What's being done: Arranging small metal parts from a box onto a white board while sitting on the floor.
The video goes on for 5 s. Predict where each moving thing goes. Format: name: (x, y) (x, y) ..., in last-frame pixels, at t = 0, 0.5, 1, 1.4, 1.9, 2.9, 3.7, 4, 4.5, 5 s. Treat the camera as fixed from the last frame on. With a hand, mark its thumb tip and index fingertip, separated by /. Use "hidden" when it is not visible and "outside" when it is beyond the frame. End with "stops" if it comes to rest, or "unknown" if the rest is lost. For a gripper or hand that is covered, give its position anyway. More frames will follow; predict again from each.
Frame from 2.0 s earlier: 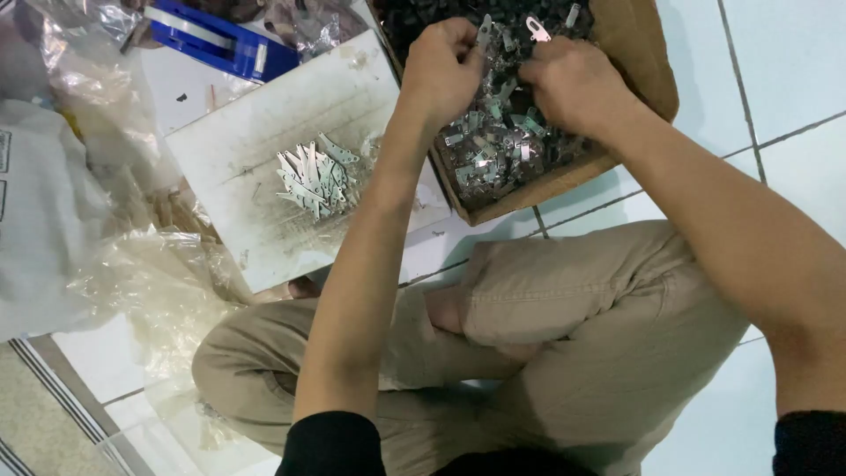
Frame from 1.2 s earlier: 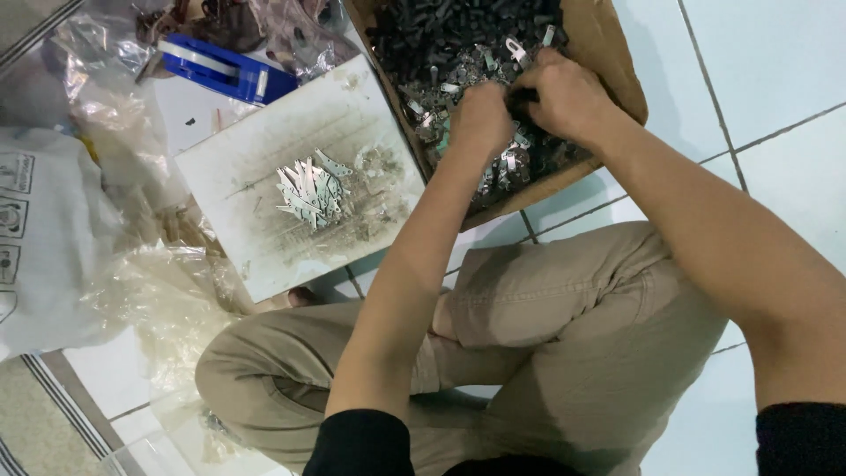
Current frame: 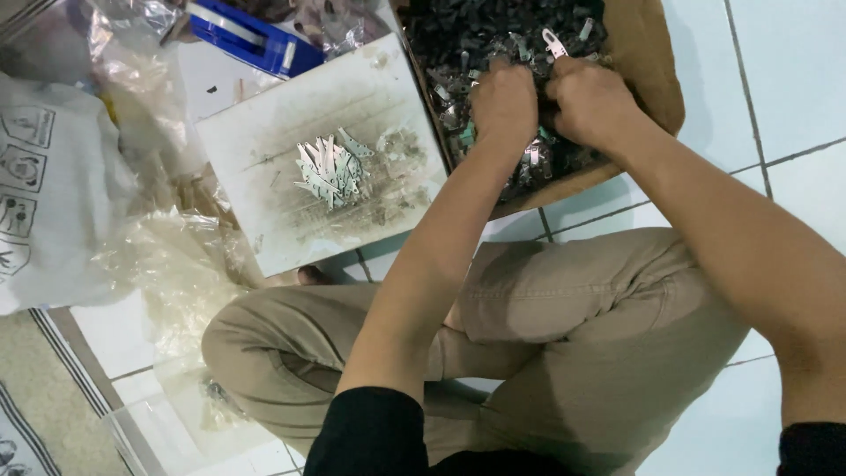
small clear plastic bag: hidden hidden hidden hidden hidden (133, 302) (134, 268) outside (253, 217) (232, 289)
small silver metal strip: hidden hidden (550, 75) (508, 81) (328, 161) hidden hidden hidden hidden hidden
left hand: (509, 93)/(516, 91) (511, 97)/(516, 98) (548, 78)/(549, 80) (479, 79)/(498, 83) (316, 173)/(319, 171) (298, 195)/(243, 170) (112, 292)/(106, 292) outside (206, 229)/(212, 220) (153, 319)/(125, 313)
right hand: (561, 116)/(559, 105) (560, 108)/(549, 99) (552, 87)/(564, 84) (521, 82)/(520, 68) (343, 162)/(337, 150) (320, 242)/(310, 186) (323, 247)/(313, 184) (320, 258)/(312, 186) (343, 244)/(343, 232) (349, 259)/(359, 213)

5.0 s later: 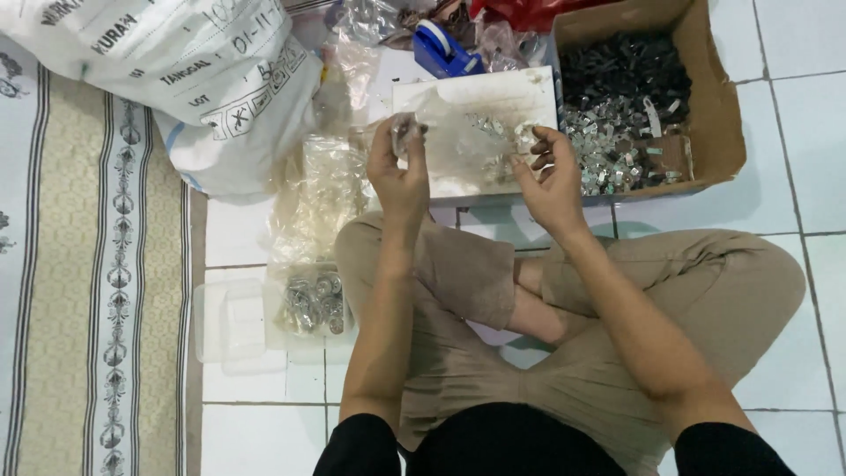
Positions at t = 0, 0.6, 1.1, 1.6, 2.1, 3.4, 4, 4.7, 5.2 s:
small clear plastic bag: (456, 136) (457, 170) (463, 168) (511, 180) (514, 178) (498, 194) (503, 178) (434, 135) (410, 111)
left hand: (414, 129)/(410, 114) (459, 221)/(457, 212) (463, 219)/(458, 211) (488, 216)/(487, 210) (508, 217)/(487, 193) (478, 209)/(482, 214) (488, 219)/(483, 201) (417, 143)/(421, 141) (433, 137)/(431, 147)
right hand: (514, 162)/(535, 132) (481, 213)/(477, 200) (501, 205)/(502, 198) (517, 214)/(517, 191) (516, 229)/(519, 185) (513, 208)/(509, 194) (533, 194)/(545, 172) (486, 199)/(490, 182) (452, 150)/(493, 123)

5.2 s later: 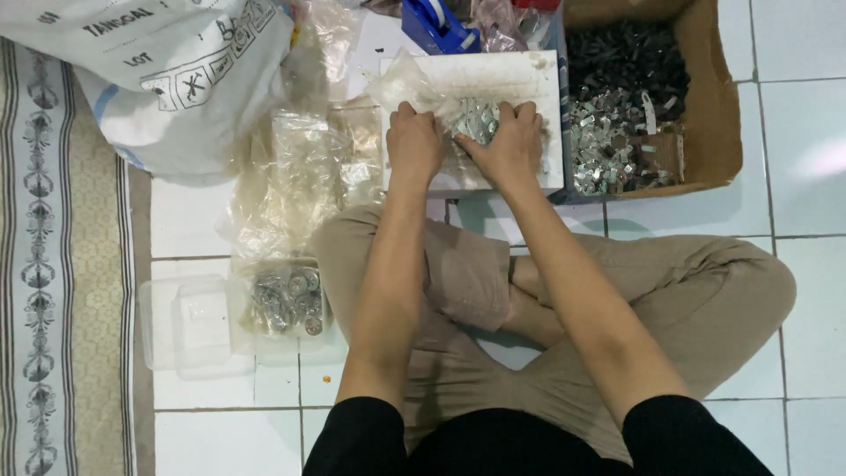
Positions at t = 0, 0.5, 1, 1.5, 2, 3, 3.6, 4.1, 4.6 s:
pile of flat silver metal strips: (477, 122) (472, 124) (468, 132) (477, 137) (477, 135) (474, 138) (470, 140) (470, 140) (466, 132)
small clear plastic bag: (410, 89) (407, 90) (408, 87) (421, 80) (433, 76) (414, 91) (420, 71) (434, 71) (428, 80)
left hand: (435, 120)/(431, 131) (431, 122)/(438, 136) (432, 118)/(438, 130) (448, 119)/(451, 117) (451, 121)/(465, 122) (446, 120)/(458, 117) (442, 101)/(451, 98) (442, 94)/(450, 91) (419, 85)/(422, 79)
right hand: (457, 137)/(503, 108) (477, 138)/(495, 117) (488, 139)/(498, 134) (478, 139)/(492, 141) (478, 120)/(482, 116) (483, 122)/(477, 111) (473, 111)/(476, 89) (462, 96)/(465, 72) (434, 152)/(506, 112)

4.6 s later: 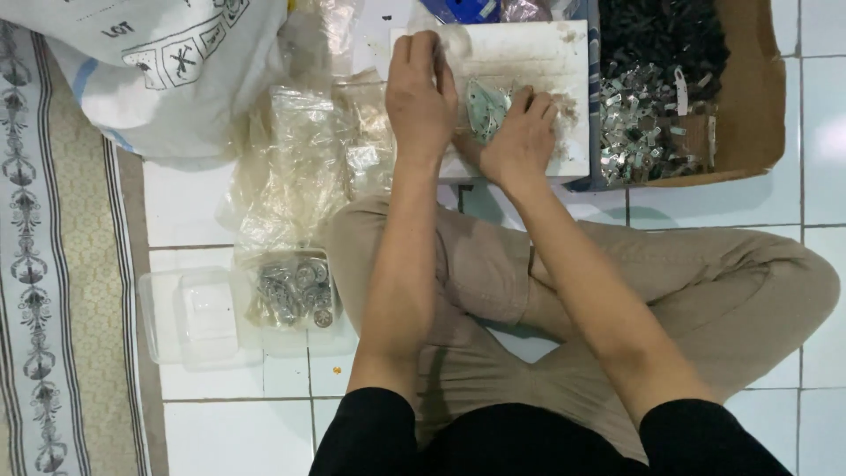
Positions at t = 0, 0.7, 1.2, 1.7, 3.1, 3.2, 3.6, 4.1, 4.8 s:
pile of flat silver metal strips: (486, 112) (503, 99) (496, 99) (497, 104) (485, 106) (484, 108) (484, 103) (476, 93) (479, 93)
small clear plastic bag: (447, 53) (437, 52) (436, 49) (440, 50) (441, 48) (439, 46) (464, 56) (449, 54) (433, 48)
left hand: (437, 59)/(441, 52) (464, 88)/(463, 76) (464, 101)/(460, 83) (467, 81)/(472, 66) (464, 74)/(474, 57) (462, 75)/(474, 55) (432, 53)/(437, 48) (435, 57)/(441, 51) (451, 73)/(455, 69)
right hand: (448, 133)/(528, 89) (502, 108)/(520, 100) (503, 103)/(508, 91) (505, 103)/(512, 83) (481, 73)/(497, 40) (481, 72)/(483, 48) (499, 59)/(510, 45) (482, 98)/(492, 84) (492, 107)/(497, 94)

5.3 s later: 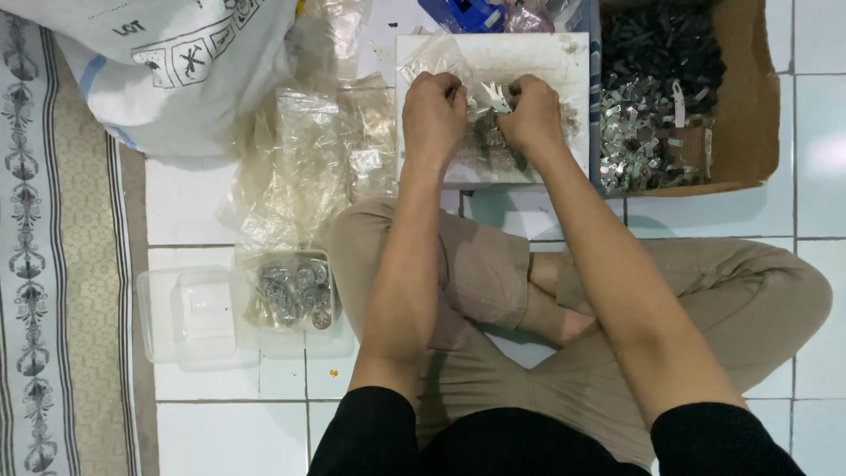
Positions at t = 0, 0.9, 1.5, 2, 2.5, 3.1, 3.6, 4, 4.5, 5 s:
pile of flat silver metal strips: (494, 100) (486, 110) (501, 122) (501, 119) (497, 112) (488, 109) (498, 104) (490, 110) stops
left hand: (458, 88)/(460, 87) (473, 95)/(476, 106) (455, 87)/(463, 85) (458, 88)/(464, 81) (459, 87)/(464, 82) (458, 86)/(464, 82) (455, 87)/(461, 83) (460, 84)/(466, 82) (468, 86)/(474, 92) (448, 74)/(450, 61)
right hand: (502, 116)/(508, 98) (483, 103)/(493, 87) (514, 146)/(525, 146) (531, 134)/(523, 128) (501, 124)/(512, 110) (512, 121)/(506, 112) (528, 104)/(519, 93) (500, 110)/(502, 104) (488, 103)/(496, 94) (510, 76)/(514, 61)

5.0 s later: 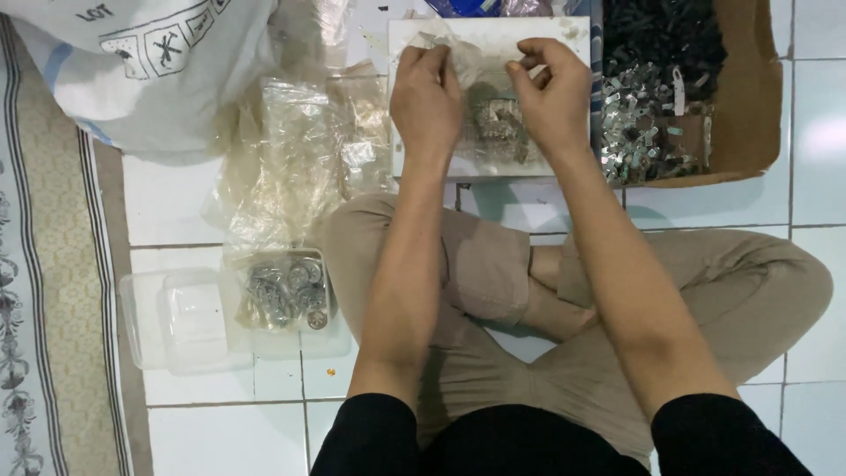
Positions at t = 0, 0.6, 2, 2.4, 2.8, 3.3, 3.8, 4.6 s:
pile of flat silver metal strips: (492, 100) (508, 98) (529, 80) (480, 95) (427, 54) (426, 50) (425, 50) (435, 52)
small clear plastic bag: (447, 50) (437, 49) (428, 52) (435, 48) (432, 51) (431, 50) (431, 50) (440, 51)
left hand: (445, 62)/(447, 47) (455, 73)/(462, 64) (452, 70)/(461, 69) (463, 77)/(470, 75) (469, 79)/(479, 80) (463, 74)/(471, 69) (462, 75)/(468, 67) (487, 81)/(498, 70)
right hand: (511, 63)/(515, 47) (516, 113)/(516, 85) (544, 92)/(543, 54) (488, 101)/(493, 65) (482, 87)/(493, 45) (502, 112)/(512, 87) (506, 119)/(505, 116) (497, 84)/(504, 104)

